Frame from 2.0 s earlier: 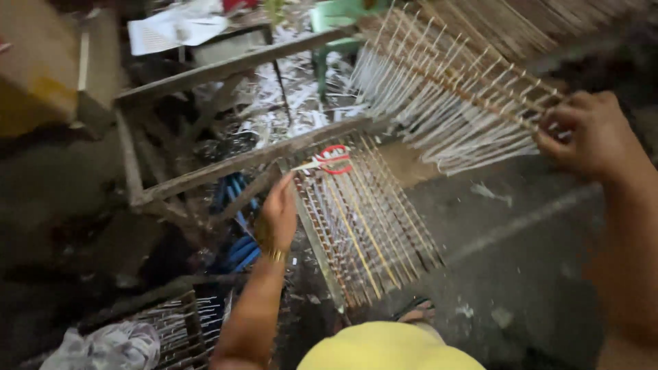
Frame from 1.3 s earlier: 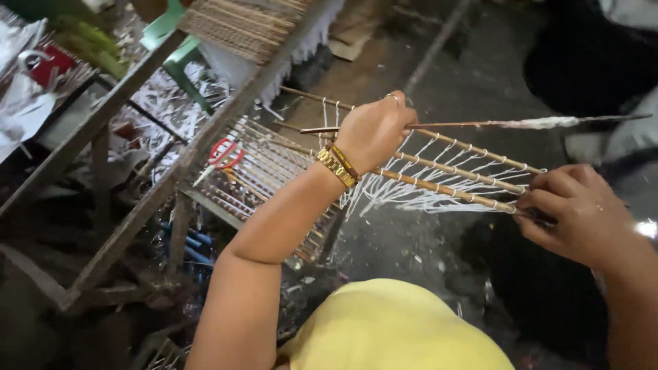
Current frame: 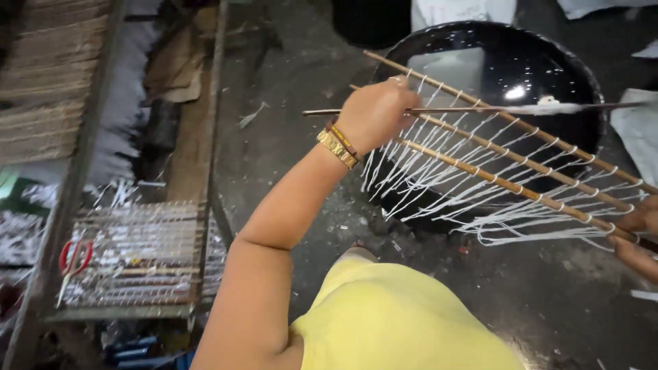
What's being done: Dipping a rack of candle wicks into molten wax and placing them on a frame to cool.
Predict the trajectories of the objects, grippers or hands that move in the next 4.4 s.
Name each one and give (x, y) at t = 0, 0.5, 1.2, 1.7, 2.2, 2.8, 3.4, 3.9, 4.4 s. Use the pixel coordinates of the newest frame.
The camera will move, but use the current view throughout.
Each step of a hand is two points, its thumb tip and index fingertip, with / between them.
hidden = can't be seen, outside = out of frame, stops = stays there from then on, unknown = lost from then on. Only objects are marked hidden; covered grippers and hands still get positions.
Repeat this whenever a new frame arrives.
three bamboo rods with white wicks: (475, 144) (535, 123) (559, 17) (479, 109) (461, 145) (484, 91) (471, 96) (466, 100) (468, 102)
thin wax-tipped wooden stick: (468, 110) (539, 64) (448, 16) (334, 212) (348, 268) (365, 279) (365, 263) (366, 269) (350, 245)
left hand: (411, 116)/(416, 113) (489, 65)/(489, 61) (428, 55)/(422, 39) (345, 238)/(337, 241) (355, 291)/(348, 298) (360, 309)/(363, 301) (368, 283)/(366, 287) (368, 288)/(365, 292) (355, 271)/(360, 269)

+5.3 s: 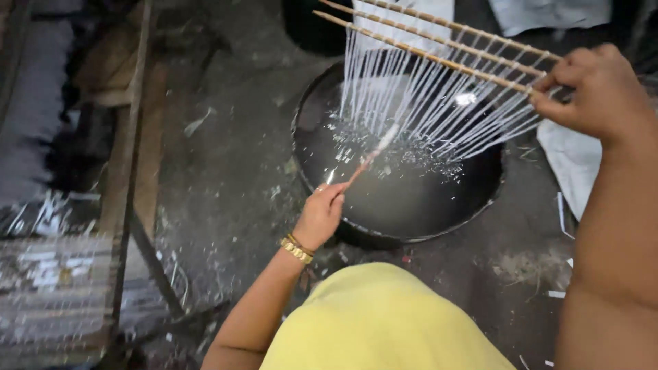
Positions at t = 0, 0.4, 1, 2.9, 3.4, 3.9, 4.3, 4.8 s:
three bamboo rods with white wicks: (432, 57) (459, 19) (463, 14) hidden hidden (450, 43) (444, 34) (443, 42)
thin wax-tipped wooden stick: (362, 168) (441, 142) (411, 169) (434, 157) (403, 196) (374, 155) (388, 119) (380, 156)
left hand: (339, 197)/(347, 186) (404, 169)/(410, 151) (382, 186)/(391, 183) (401, 178)/(408, 161) (371, 208)/(378, 209) (337, 192)/(346, 175) (356, 157)/(360, 137) (355, 179)/(362, 173)
right hand: (538, 97)/(542, 91) (567, 62)/(573, 56) (570, 49)/(574, 50) unknown

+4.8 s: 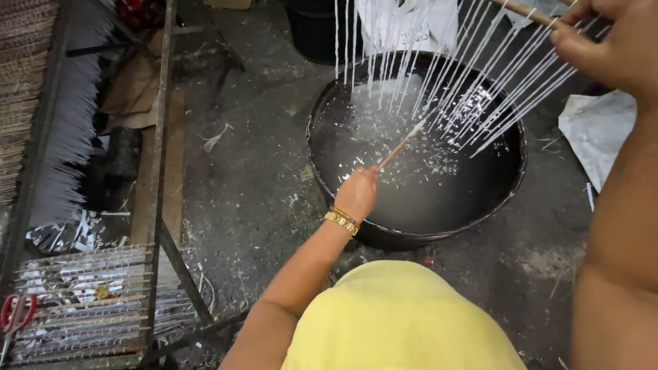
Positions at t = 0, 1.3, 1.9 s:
three bamboo rods with white wicks: (447, 36) (457, 39) (471, 37)
thin wax-tipped wooden stick: (393, 153) (375, 158) (384, 130)
left hand: (370, 177)/(376, 171) (352, 178)/(355, 175) (349, 170)/(351, 155)
right hand: (556, 34)/(567, 28) (573, 29)/(584, 23) (582, 35)/(591, 24)

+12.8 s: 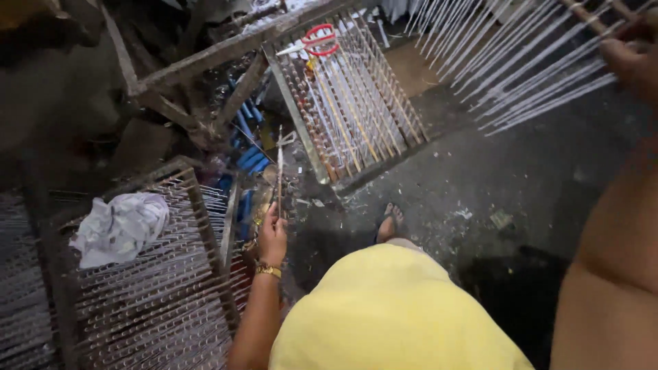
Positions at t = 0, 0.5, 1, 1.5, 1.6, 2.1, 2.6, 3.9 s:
three bamboo rods with white wicks: (519, 41) (442, 18) (420, 50) (411, 61) (409, 63) (406, 67) (404, 68) (412, 76)
thin wax-tipped wooden stick: (280, 190) (282, 175) (277, 166) (276, 165) (274, 168) (272, 175) (251, 130) hidden
left hand: (279, 220)/(275, 203) (288, 209)/(281, 196) (274, 197)/(272, 181) (270, 197)/(268, 184) (269, 198)/(269, 186) (267, 201)/(263, 189) (269, 155)/(264, 144) (302, 118)/(294, 129)
right hand: (611, 39)/(616, 34) (480, 61)/(485, 61) (444, 97)/(451, 98) (432, 106)/(441, 108) (431, 106)/(439, 109) (429, 114)/(436, 116) (432, 111)/(440, 113) outside

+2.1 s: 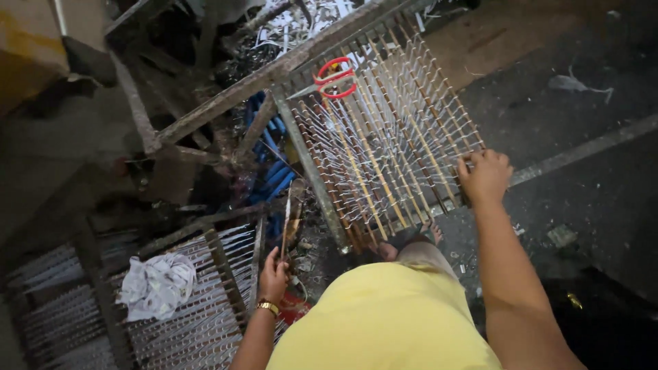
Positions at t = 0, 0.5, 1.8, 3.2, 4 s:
three bamboo rods with white wicks: (432, 95) (429, 98) (440, 107) stops
thin wax-tipped wooden stick: (285, 231) (261, 183) hidden hidden (245, 180)
left hand: (281, 263)/(277, 248) (281, 207)/(276, 196) (313, 165)/(307, 174) (317, 166)/(314, 180) (267, 196)/(248, 198)
right hand: (459, 160)/(468, 161) (463, 160)/(473, 158) outside outside outside

